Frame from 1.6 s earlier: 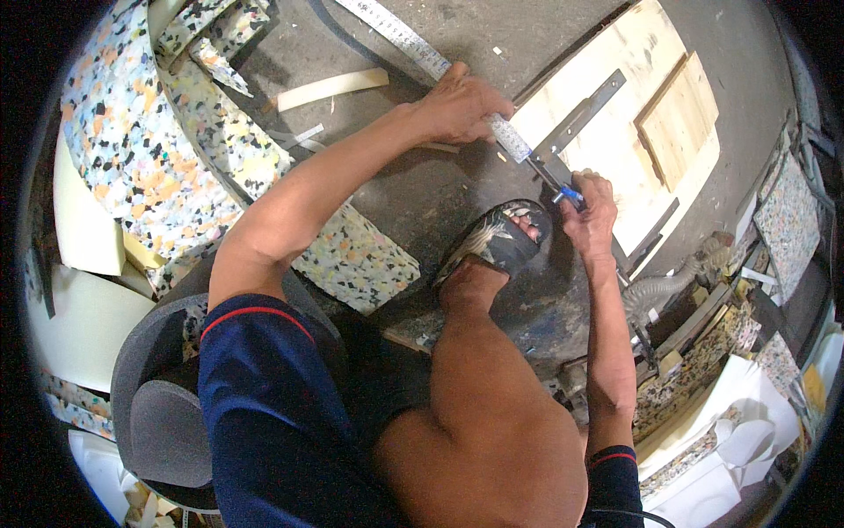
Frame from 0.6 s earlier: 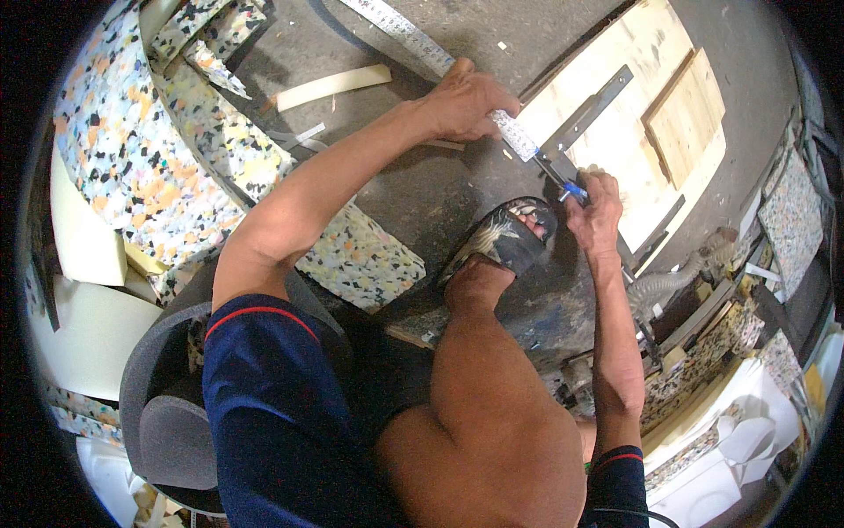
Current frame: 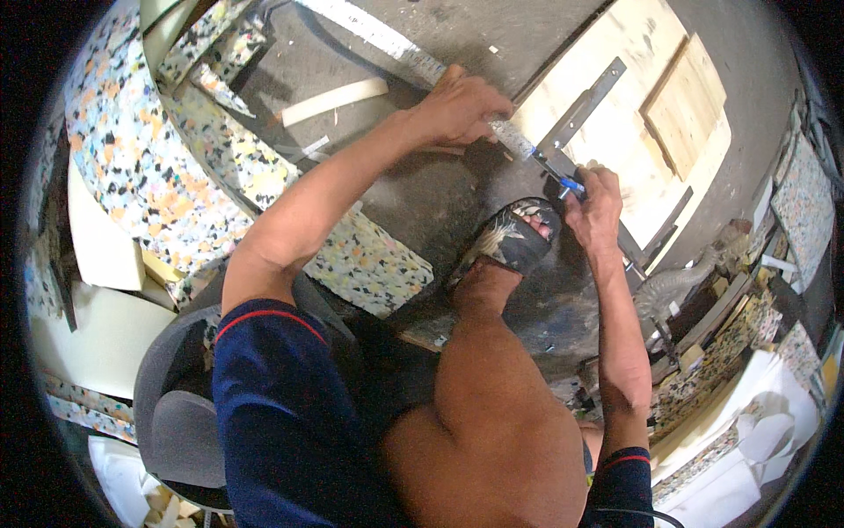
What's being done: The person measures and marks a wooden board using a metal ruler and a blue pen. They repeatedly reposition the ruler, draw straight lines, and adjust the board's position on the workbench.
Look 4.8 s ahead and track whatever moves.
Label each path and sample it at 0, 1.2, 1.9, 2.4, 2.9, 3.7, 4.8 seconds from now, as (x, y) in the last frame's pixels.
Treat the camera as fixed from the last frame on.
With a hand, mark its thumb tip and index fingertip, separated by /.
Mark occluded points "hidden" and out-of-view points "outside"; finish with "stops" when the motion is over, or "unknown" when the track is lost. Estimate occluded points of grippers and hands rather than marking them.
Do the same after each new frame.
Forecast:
long steel ruler: (380, 36) outside outside outside outside outside (540, 237)
blue pen: (559, 177) (549, 175) (552, 177) (554, 177) (554, 178) (555, 179) (593, 309)
U-shaped dark metal bracket: (567, 169) (551, 165) (553, 164) (555, 164) (555, 165) (554, 166) (582, 194)
left hand: (490, 140)/(502, 116) (477, 138)/(488, 115) (476, 139)/(488, 114) (476, 139)/(485, 115) (474, 138)/(483, 114) (478, 137)/(487, 114) (485, 234)/(497, 187)
right hand: (575, 197)/(580, 169) (562, 187)/(571, 175) (563, 188)/(573, 176) (566, 184)/(574, 181) (566, 185)/(575, 182) (568, 186)/(574, 181) (587, 297)/(579, 298)

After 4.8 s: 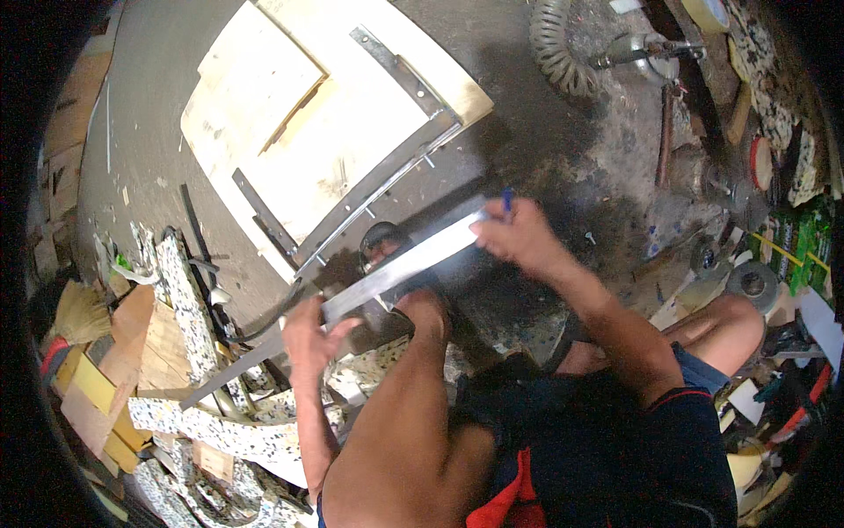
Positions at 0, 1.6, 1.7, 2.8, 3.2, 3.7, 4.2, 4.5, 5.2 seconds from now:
long steel ruler: (346, 301) (352, 244) stops
blue pen: (508, 209) (526, 125) (526, 125) (524, 123) stops
left hand: (354, 322)/(324, 302) (323, 291)/(287, 286) (322, 291)/(286, 287) (322, 285)/(278, 276) (322, 286)/(277, 278) (324, 285)/(276, 276) (321, 286)/(277, 277) (322, 286)/(276, 276) (343, 263)/(303, 241)
right hand: (472, 224)/(475, 231) (490, 118)/(490, 113) stops

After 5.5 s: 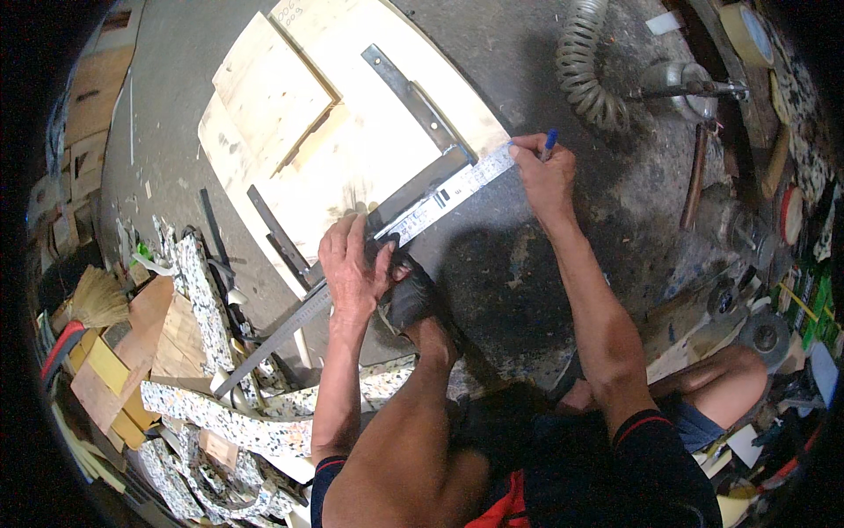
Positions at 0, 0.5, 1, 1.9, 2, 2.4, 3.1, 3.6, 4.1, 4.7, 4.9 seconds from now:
long steel ruler: (376, 247) (333, 287) (334, 288) (332, 287) (333, 286) (336, 280) (386, 236) (392, 231) stops
blue pen: (546, 150) (558, 149) (561, 145) (568, 134) (564, 130) (551, 125) (541, 126) (544, 124) (549, 125) stops
left hand: (385, 248)/(362, 215) (392, 244)/(376, 221) (396, 242)/(378, 221) (347, 310)/(336, 310) (351, 308)/(341, 308) (362, 297)/(344, 294) (386, 226)/(378, 200) (385, 225)/(378, 206) stops
right hand: (511, 148)/(511, 146) (520, 146)/(520, 142) (521, 142)/(524, 138) (524, 135)/(529, 131) (524, 134)/(529, 129) (514, 131)/(520, 125) (514, 133)/(509, 128) (512, 130)/(512, 127) stops

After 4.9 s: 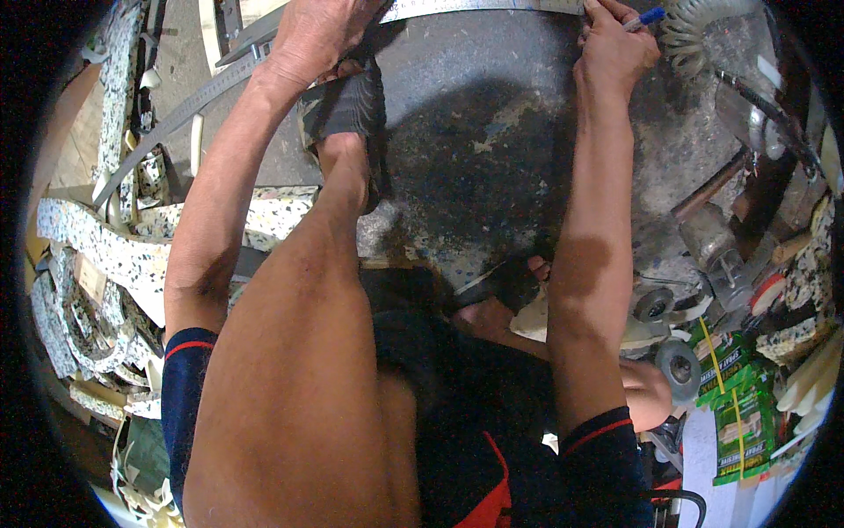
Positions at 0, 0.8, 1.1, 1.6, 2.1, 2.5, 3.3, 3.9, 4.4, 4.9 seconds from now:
long steel ruler: (382, 13) (172, 133) (166, 160) (85, 209) (101, 194) (94, 182) (96, 171) stops
blue pen: (632, 24) (653, 103) (649, 142) (508, 99) (318, 95) (301, 87) (283, 78) stops
left hand: outside (232, 101)/(241, 112) (247, 116)/(256, 128) (136, 175)/(151, 152) (124, 175)/(120, 173) (218, 110)/(197, 83) (235, 85)/(224, 63) stops
right hand: outside (605, 84)/(609, 76) (618, 126)/(612, 116) (575, 138)/(580, 132) (293, 94)/(299, 99) (278, 69)/(285, 74) (264, 63)/(268, 64) stops

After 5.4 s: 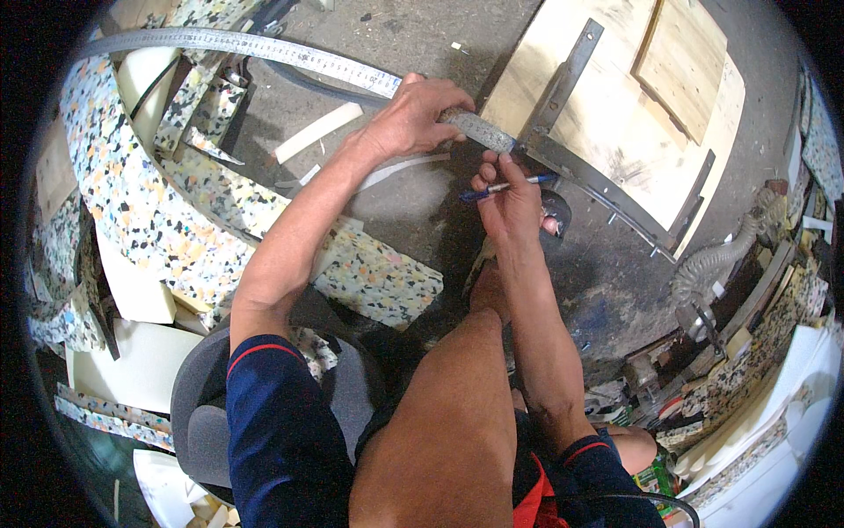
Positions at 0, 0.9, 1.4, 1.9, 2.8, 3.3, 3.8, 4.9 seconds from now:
long steel ruler: (280, 50) (260, 76) (242, 82) stops
blue pen: (505, 186) (511, 232) (661, 285) (655, 253) (647, 252) (648, 253) (648, 251) (680, 271)
left hand: (457, 138)/(467, 107) (423, 183)/(434, 158) (486, 154)/(495, 125) (482, 132)/(499, 116) (475, 128)/(491, 114) (476, 131)/(495, 118) (476, 136)/(496, 124) (485, 157)/(501, 128)
right hand: (505, 154)/(500, 151) (507, 204)/(494, 199) (643, 273)/(655, 266) (654, 253)/(674, 242) (661, 247)/(664, 244) (664, 251)/(665, 247) (661, 253)/(666, 243) (676, 269)/(688, 254)

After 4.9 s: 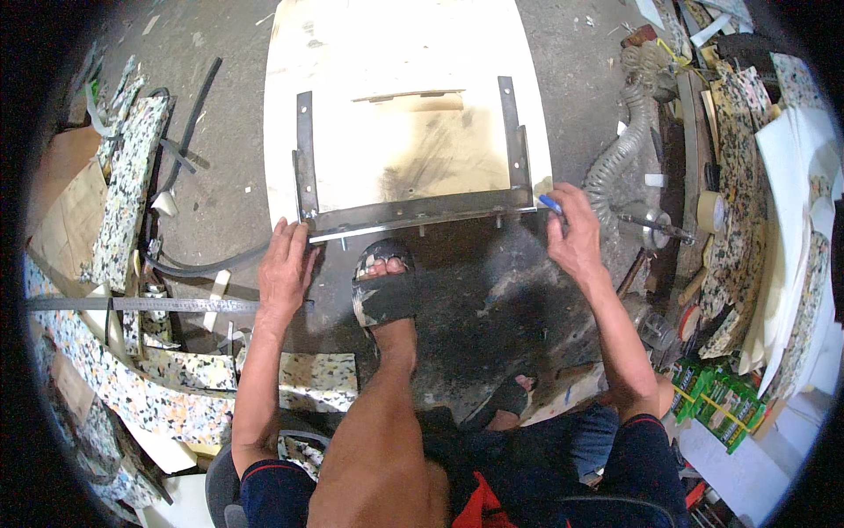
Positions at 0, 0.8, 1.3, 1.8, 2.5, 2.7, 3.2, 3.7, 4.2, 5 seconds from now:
blue pen: (555, 210) (433, 209) (561, 84) (405, 140) (376, 122) (351, 96) (325, 92) (319, 97) (305, 65) (328, 70)
blue pen cap: hidden (408, 251) (327, 294) (232, 159) (262, 166) stops
U-shaped dark metal bracket: (425, 209) (398, 212) stops
left hand: (311, 253)/(301, 227) (421, 264)/(407, 249) (325, 294)/(332, 292) (268, 158)/(254, 157) (319, 168)/(290, 175) (317, 165)/(284, 170) stops
right hand: (551, 211)/(551, 187) (420, 214)/(420, 217) (542, 81)/(534, 84) (396, 135)/(398, 136) (364, 120)/(368, 123) (339, 101)/(343, 99) (320, 98)/(323, 92) (313, 102)/(313, 95) (304, 80)/(315, 77) (322, 78)/(330, 81)

